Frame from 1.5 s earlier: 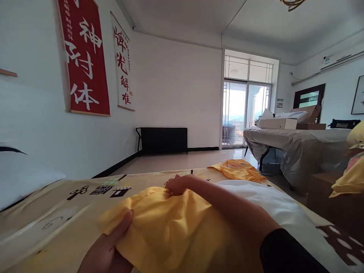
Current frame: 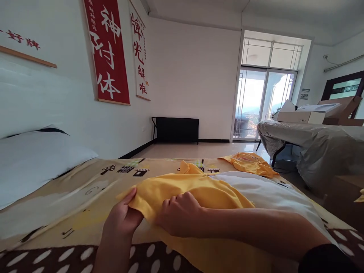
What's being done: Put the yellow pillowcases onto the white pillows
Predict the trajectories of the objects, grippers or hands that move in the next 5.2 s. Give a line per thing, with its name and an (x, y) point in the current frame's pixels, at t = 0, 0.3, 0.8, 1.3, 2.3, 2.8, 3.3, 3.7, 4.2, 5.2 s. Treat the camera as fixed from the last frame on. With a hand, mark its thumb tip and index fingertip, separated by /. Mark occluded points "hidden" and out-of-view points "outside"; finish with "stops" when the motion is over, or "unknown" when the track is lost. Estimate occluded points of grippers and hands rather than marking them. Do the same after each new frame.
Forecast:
yellow pillowcase: (196, 201) (199, 199) (201, 199) (202, 198) (189, 219) (191, 212) (199, 211) (194, 214) (192, 223) (197, 219)
white pillow with dark trim: (264, 203) (264, 203) (264, 203) (264, 203) (262, 212) (265, 211) (285, 212) (294, 219) (292, 218) (285, 216)
right hand: (156, 225)/(169, 221) (157, 216)/(162, 214) (164, 213)/(164, 214) (162, 212)/(162, 207) (210, 218)/(206, 209) (206, 198)/(203, 199) (216, 215)/(203, 208) (216, 220)/(205, 213) (215, 213)/(211, 204) (231, 240)/(218, 235)

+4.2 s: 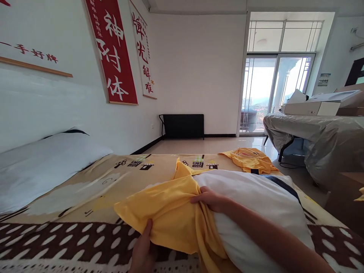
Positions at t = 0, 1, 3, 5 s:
yellow pillowcase: (175, 212) (179, 209) (175, 209) (191, 208)
left hand: (155, 220)/(156, 219) (163, 213)/(161, 209) (186, 228)/(182, 221) (174, 195)/(172, 191)
right hand: (190, 205)/(191, 197) (200, 227)/(192, 223) (198, 233)/(202, 236) (220, 259)/(206, 245)

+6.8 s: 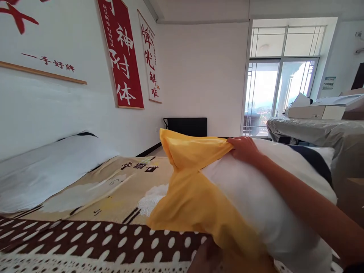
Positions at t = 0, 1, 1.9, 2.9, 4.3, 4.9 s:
yellow pillowcase: (196, 193) (214, 185) (212, 196) (204, 195) (215, 194) (205, 193)
white pillow with dark trim: (264, 199) (274, 196) (262, 201) (254, 199) (266, 201) (266, 201)
right hand: (232, 150)/(229, 149) (246, 176)/(241, 172) (192, 172)/(195, 174) (184, 170)/(199, 168) (191, 187)/(198, 181) (187, 172)/(200, 169)

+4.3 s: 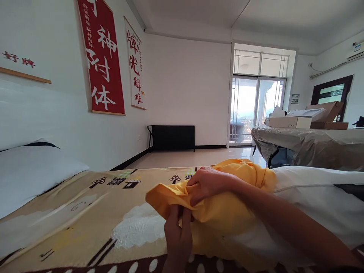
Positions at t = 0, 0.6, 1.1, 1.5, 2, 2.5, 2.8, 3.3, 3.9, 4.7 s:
yellow pillowcase: (222, 209) (211, 209) (215, 214) (214, 213) (216, 214) (219, 217) (219, 216) (217, 210) (217, 212) (206, 213)
left hand: (186, 206)/(188, 211) (171, 201)/(162, 182) (182, 204)/(175, 203) (169, 199)/(167, 197) (172, 195)/(169, 203) (183, 201)/(178, 206) (174, 204)/(174, 204) (166, 203)/(164, 200) (167, 195)/(165, 197) (162, 202)/(160, 206)
right hand: (193, 203)/(201, 194) (188, 185)/(203, 180) (186, 180)/(188, 184) (185, 182)/(186, 185) (185, 186)/(198, 192) (183, 194)/(185, 198) (186, 190)/(189, 194) (202, 184)/(200, 178) (212, 175)/(219, 179) (226, 184)/(220, 183)

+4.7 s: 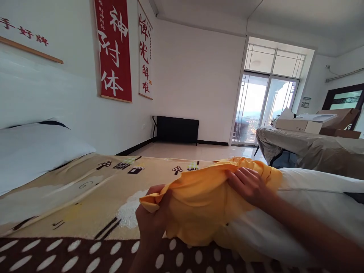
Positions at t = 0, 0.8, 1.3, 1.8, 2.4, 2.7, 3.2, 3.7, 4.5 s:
yellow pillowcase: (210, 203) (199, 200) (205, 197) (201, 190) (215, 196) (212, 196) (210, 197) (214, 205) (212, 210)
white pillow with dark trim: (293, 214) (290, 216) (291, 215) (287, 214) (288, 207) (287, 207) (286, 209) (290, 211) (290, 211)
left hand: (169, 188)/(166, 192) (231, 221)/(233, 201) (235, 223)/(238, 205) (225, 208)/(218, 189) (170, 201)/(140, 195) (174, 192)/(171, 171) (178, 185)/(173, 191) (176, 183)/(172, 187) (164, 182)/(159, 182)
right hand: (231, 179)/(225, 177) (219, 175)/(214, 168) (220, 159)/(228, 168) (223, 183)/(224, 185) (236, 163)/(234, 168) (233, 166)/(231, 165) (232, 166)/(229, 169) (187, 181)/(192, 183) (181, 184)/(180, 182)

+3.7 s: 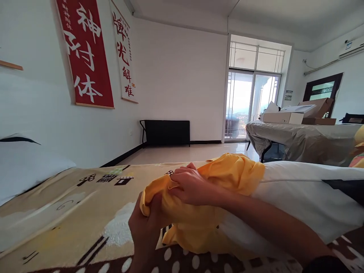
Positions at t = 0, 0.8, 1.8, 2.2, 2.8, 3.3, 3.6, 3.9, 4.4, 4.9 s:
yellow pillowcase: (202, 211) (201, 216) (206, 210) (204, 211) (195, 215) (198, 215) (201, 214) stops
left hand: (159, 194)/(157, 197) (146, 194)/(142, 194) (164, 198)/(156, 202) (167, 198)/(160, 202) (157, 199)/(148, 200) (110, 206)/(134, 199) (146, 218)/(150, 215) (148, 215)/(149, 219) (152, 199)/(148, 206) (155, 200)/(153, 199)
right hand: (172, 189)/(178, 191) (165, 194)/(165, 191) (192, 179)/(197, 185) (189, 185)/(201, 190) (181, 185)/(176, 180) (155, 202)/(160, 198) (156, 202)/(158, 201) (154, 206)/(156, 205) (160, 203)/(165, 201) (165, 193)/(174, 190)

